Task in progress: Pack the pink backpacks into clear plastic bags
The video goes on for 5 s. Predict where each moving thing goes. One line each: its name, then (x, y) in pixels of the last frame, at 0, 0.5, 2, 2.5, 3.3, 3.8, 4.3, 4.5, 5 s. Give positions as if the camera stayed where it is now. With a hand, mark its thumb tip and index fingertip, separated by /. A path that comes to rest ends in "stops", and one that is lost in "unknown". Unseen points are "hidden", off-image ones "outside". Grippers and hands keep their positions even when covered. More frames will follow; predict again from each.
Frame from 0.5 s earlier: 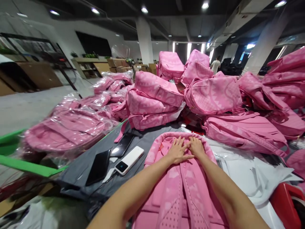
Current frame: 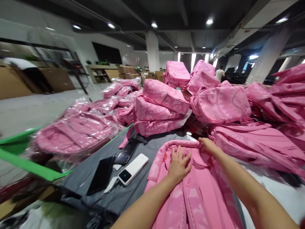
pink backpack: (191, 191) (187, 196) (185, 206) (183, 198) (185, 184) (185, 186) outside stops
clear plastic bag: hidden hidden hidden hidden (205, 141) (212, 125) outside outside outside
left hand: (191, 163)/(191, 151) (191, 151)/(191, 144) (188, 206)/(188, 182) (189, 191)/(188, 169) (189, 183)/(188, 163) (191, 179)/(189, 160) outside outside outside
right hand: (203, 149)/(199, 142) (194, 166)/(191, 155) outside (190, 171)/(187, 162) (214, 137)/(213, 141) (237, 119)/(234, 126) outside outside outside

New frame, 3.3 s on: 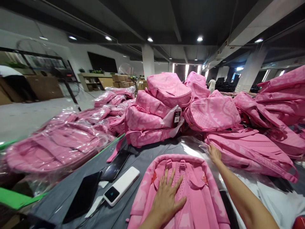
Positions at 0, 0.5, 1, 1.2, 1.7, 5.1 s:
pink backpack: (180, 200) (180, 203) outside outside outside (178, 193)
clear plastic bag: (200, 150) (202, 136) outside outside outside (184, 193)
left hand: (184, 198)/(183, 175) (186, 193)/(184, 172) outside outside outside unknown
right hand: (208, 145)/(207, 150) (223, 130)/(223, 136) unknown

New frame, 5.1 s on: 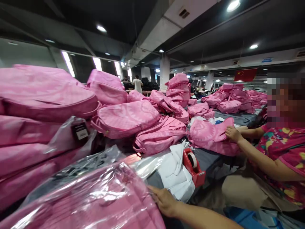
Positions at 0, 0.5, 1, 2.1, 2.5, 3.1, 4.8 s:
pink backpack: (91, 207) outside outside (93, 198) stops
clear plastic bag: (93, 200) outside outside outside outside outside (101, 199)
black hang tag with barcode: hidden hidden hidden (154, 217) outside outside hidden
right hand: (150, 196)/(142, 187) (175, 224)/(172, 223) (147, 204)/(140, 207) (165, 208)/(160, 185) (164, 205)/(160, 194) (168, 215)/(168, 211) (157, 174)/(152, 169)

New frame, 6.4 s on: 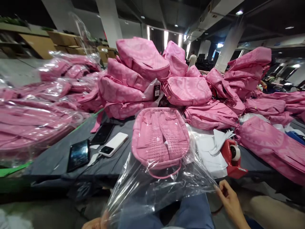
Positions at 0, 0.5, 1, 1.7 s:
clear plastic bag: (160, 162) (161, 158) (165, 156) (162, 149)
right hand: (215, 184)/(222, 191) (205, 168)/(206, 175) (203, 164)/(207, 171) (213, 168)/(210, 168)

